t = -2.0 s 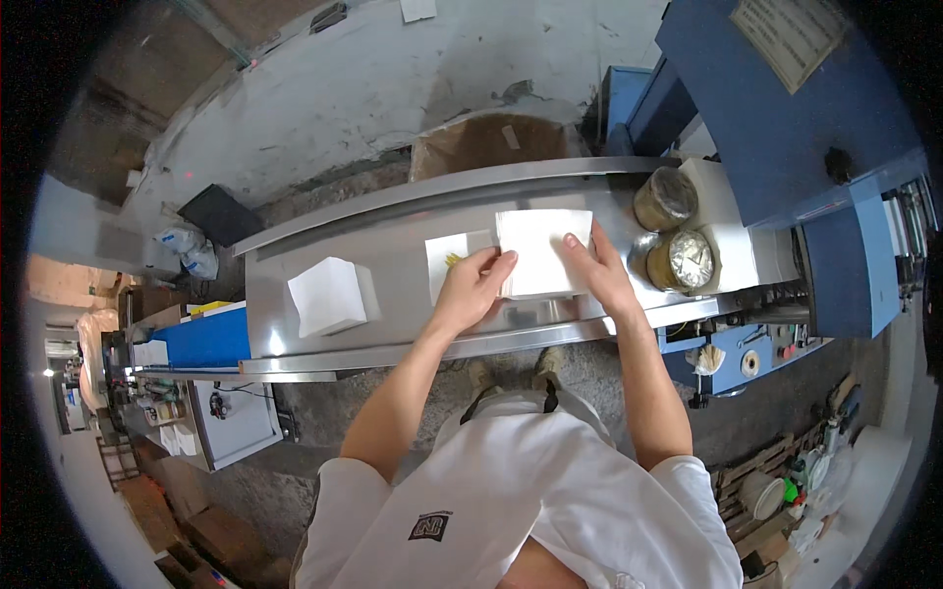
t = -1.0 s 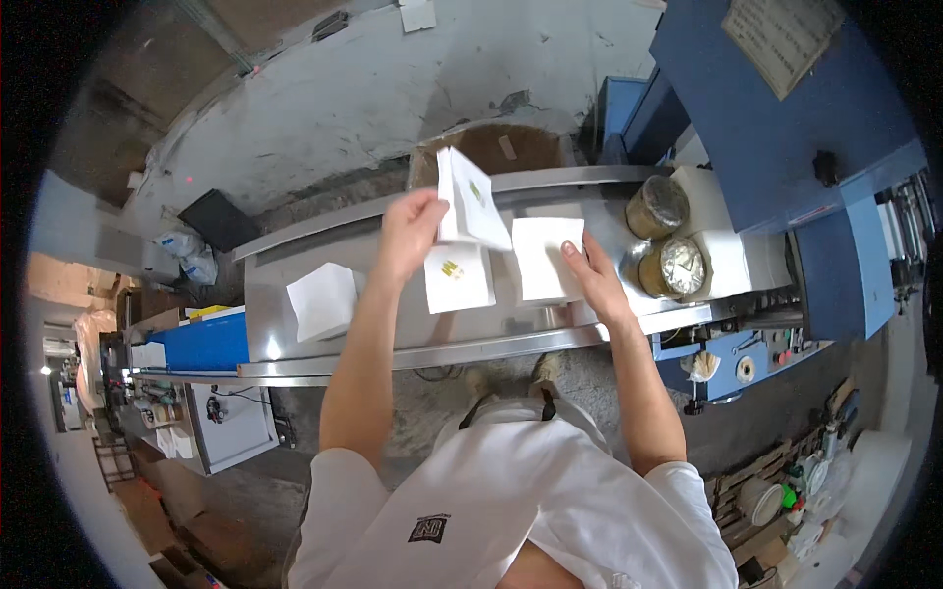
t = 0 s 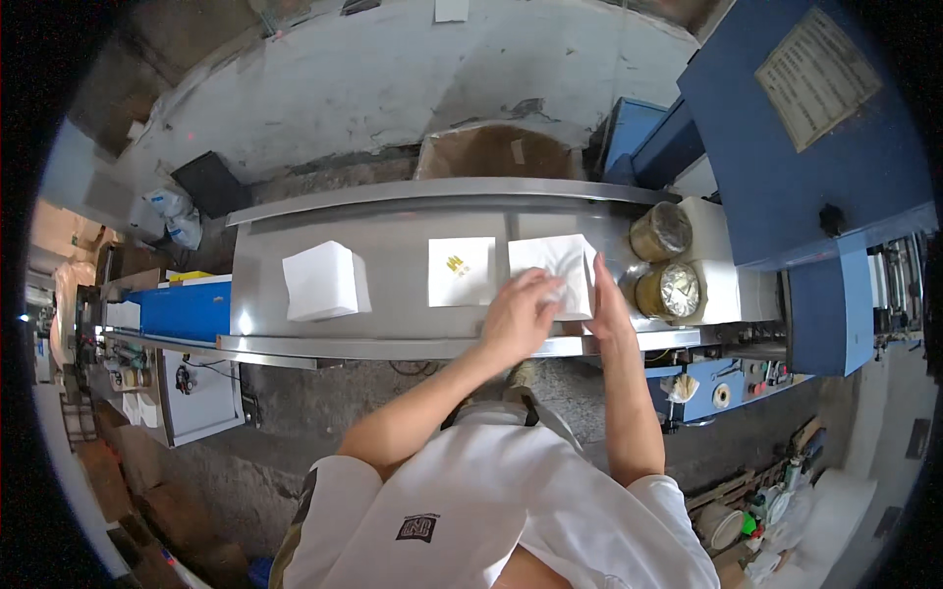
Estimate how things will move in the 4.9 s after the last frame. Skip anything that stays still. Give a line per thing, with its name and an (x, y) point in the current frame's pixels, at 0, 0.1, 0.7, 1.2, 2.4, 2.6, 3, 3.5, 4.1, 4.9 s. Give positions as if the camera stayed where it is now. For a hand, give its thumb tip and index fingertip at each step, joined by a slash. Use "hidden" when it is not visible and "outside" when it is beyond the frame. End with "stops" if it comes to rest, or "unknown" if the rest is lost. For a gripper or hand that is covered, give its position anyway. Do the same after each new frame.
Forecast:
left hand: (557, 306)/(560, 282) (570, 329)/(576, 304) (552, 287)/(539, 283) (516, 288)/(522, 290) (489, 296)/(494, 297) (487, 292)/(496, 291) (532, 272)/(524, 278) (545, 278)/(533, 283) (509, 285)/(508, 289) (487, 280)/(483, 279)
right hand: (601, 255)/(569, 260) (613, 262)/(573, 258) (593, 261)/(582, 251) (601, 254)/(588, 248) unknown

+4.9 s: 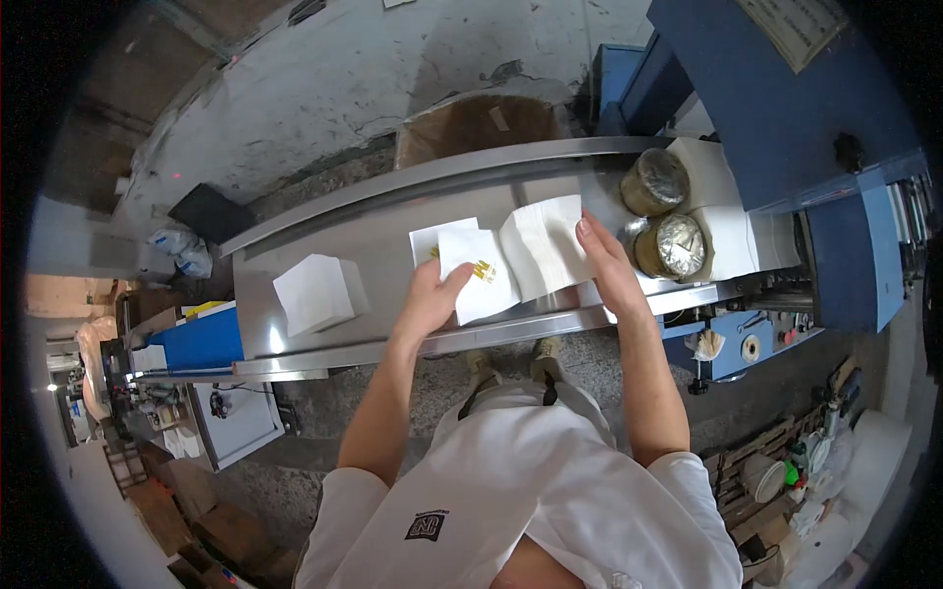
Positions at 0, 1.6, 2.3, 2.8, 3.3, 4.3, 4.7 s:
thick stack of white napkins with gold logo: (542, 249) (518, 259) (514, 264) (509, 263) (491, 247) (429, 258) (424, 261)
thin stack of white napkins with gold logo: (430, 243) (471, 264) hidden hidden hidden hidden hidden
left hand: (472, 266)/(470, 264) (500, 250)/(480, 240) (498, 265)/(482, 235) (498, 264)/(484, 238) (451, 245)/(479, 238) (408, 268)/(407, 250) (332, 386)/(331, 376)
right hand: (585, 223)/(581, 214) (560, 242)/(561, 229) (521, 331)/(542, 243) (504, 314)/(561, 231) (475, 328)/(478, 263) (455, 250)/(482, 223) (419, 308)/(418, 283)

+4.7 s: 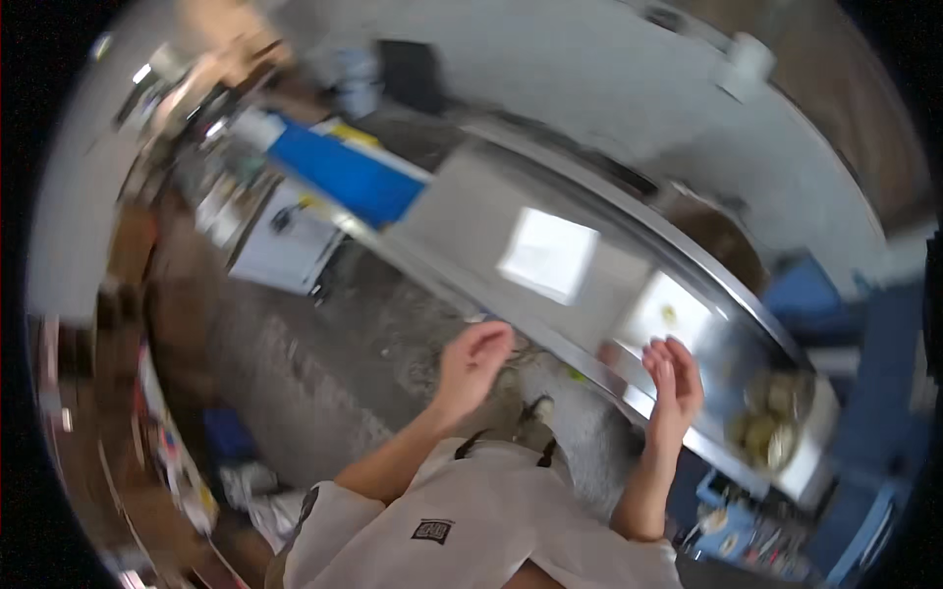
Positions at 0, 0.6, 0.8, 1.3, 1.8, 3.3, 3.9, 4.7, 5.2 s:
small stack of white napkins with gold logo: (225, 228) (225, 228) (225, 228) (225, 228) (233, 228) (209, 205) (210, 219) (260, 301) (386, 259)
left hand: (511, 342)/(513, 332) (324, 346)/(330, 342) (266, 334)/(272, 333) (205, 267)/(214, 272) (228, 234)/(232, 242) (209, 212)/(205, 209) (208, 213)/(218, 213) (263, 290)/(288, 274) (372, 253)/(390, 252)
right hand: (666, 361)/(671, 340) (348, 326)/(350, 314) (288, 302)/(292, 292) (236, 213)/(246, 206) (240, 225)/(248, 222) (217, 197)/(223, 199) (210, 208)/(228, 204) (265, 297)/(281, 290) (384, 300)/(421, 285)

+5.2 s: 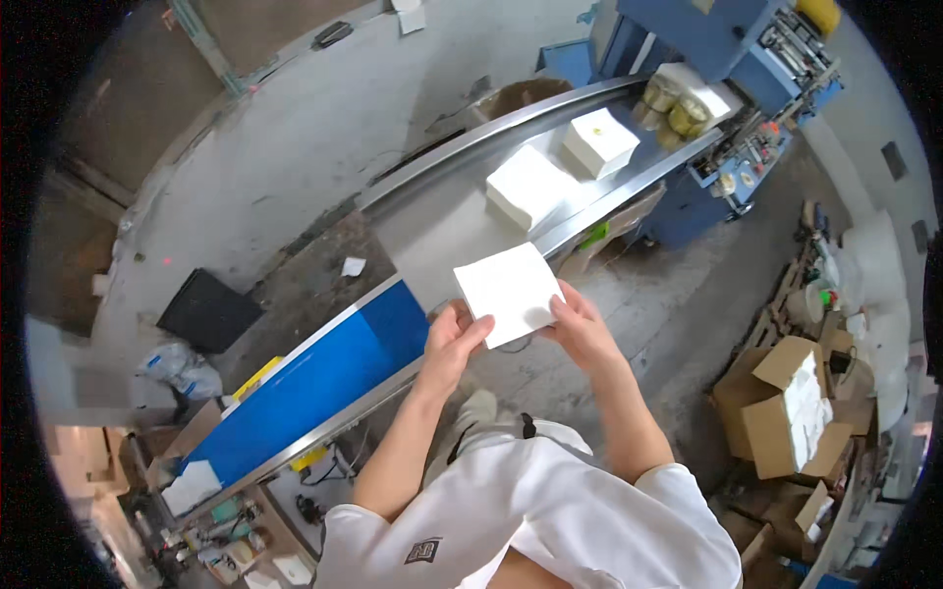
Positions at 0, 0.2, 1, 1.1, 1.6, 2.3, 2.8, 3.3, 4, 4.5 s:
stack of plain white napkins: (528, 187) (528, 187) (528, 187) (528, 187) (528, 187) (532, 187) (525, 194) (535, 178) (552, 165) (540, 171)
small stack of white napkins with gold logo: (510, 293) (507, 242) (529, 172) (530, 173) (529, 180) (534, 179) (527, 187) hidden hidden hidden
left hand: (489, 314)/(487, 304) (496, 257)/(500, 247) (513, 182)/(503, 181) (512, 185)/(500, 184) (504, 189)/(496, 195) (498, 162)/(511, 175) (523, 186)/(515, 196) (550, 168)/(513, 172) (577, 190)/(531, 141) (581, 195)/(556, 148)
right hand: (561, 297)/(536, 282) (544, 270)/(545, 243) (555, 167)/(555, 151) (555, 169)/(556, 152) (553, 168)/(553, 164) (538, 147)/(539, 154) (533, 170)/(533, 166) (553, 170)/(549, 171) (544, 123)/(533, 145) (536, 120)/(516, 137)

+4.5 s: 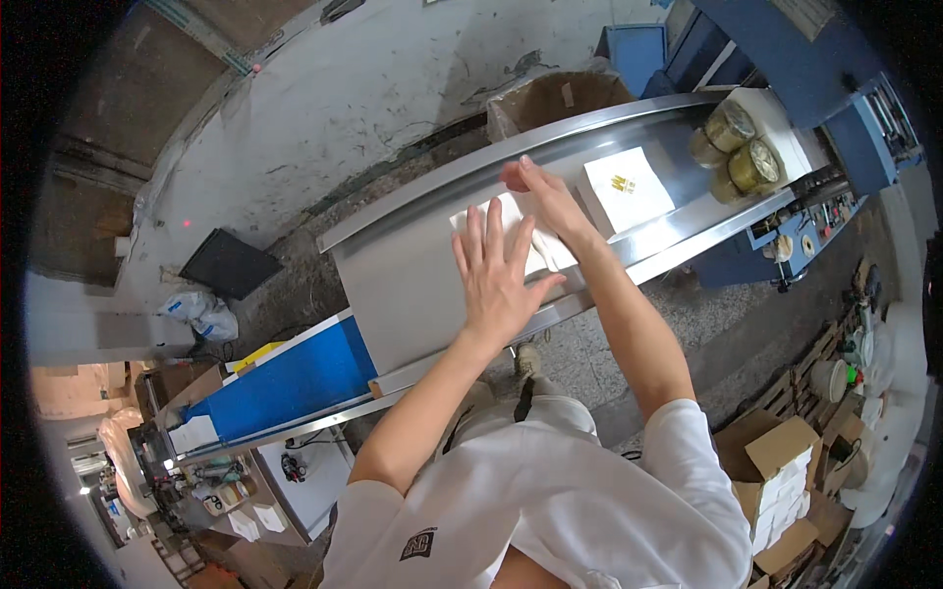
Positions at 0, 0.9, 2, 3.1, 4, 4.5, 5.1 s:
stack of plain white napkins: (516, 239) (511, 231) (499, 234) (483, 244) (490, 249) stops
left hand: (560, 282)/(534, 220) (576, 234)/(556, 190) (479, 240)/(470, 224) (505, 259)/(484, 226) (471, 312)/(452, 230) (470, 307)/(453, 224) (514, 249)/(439, 209)
right hand: (527, 160)/(507, 173) (544, 292)/(560, 219) (538, 281)/(536, 209) (501, 291)/(523, 219) (521, 301)/(536, 211) stops

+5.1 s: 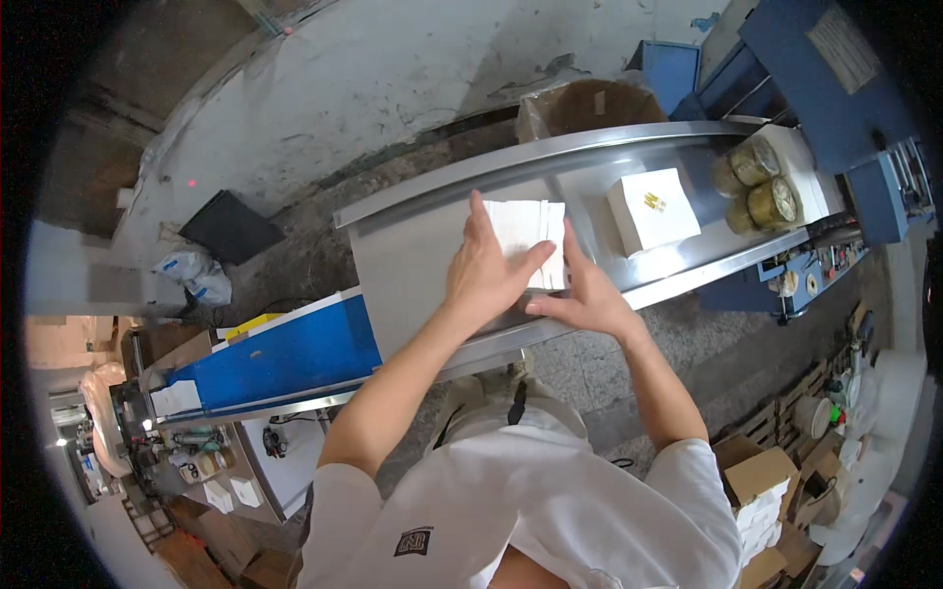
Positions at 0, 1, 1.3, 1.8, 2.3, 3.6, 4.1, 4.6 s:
stack of plain white napkins: (526, 243) (534, 243) (532, 244) (536, 242) (535, 242) (495, 248) (509, 258) (481, 247)
right hand: (538, 305)/(572, 217) (561, 216)/(581, 161) (565, 217)/(582, 166) (563, 210)/(575, 160) (565, 200)/(569, 167) (514, 273)/(516, 240) (551, 249)/(546, 221) (513, 281)/(515, 201)

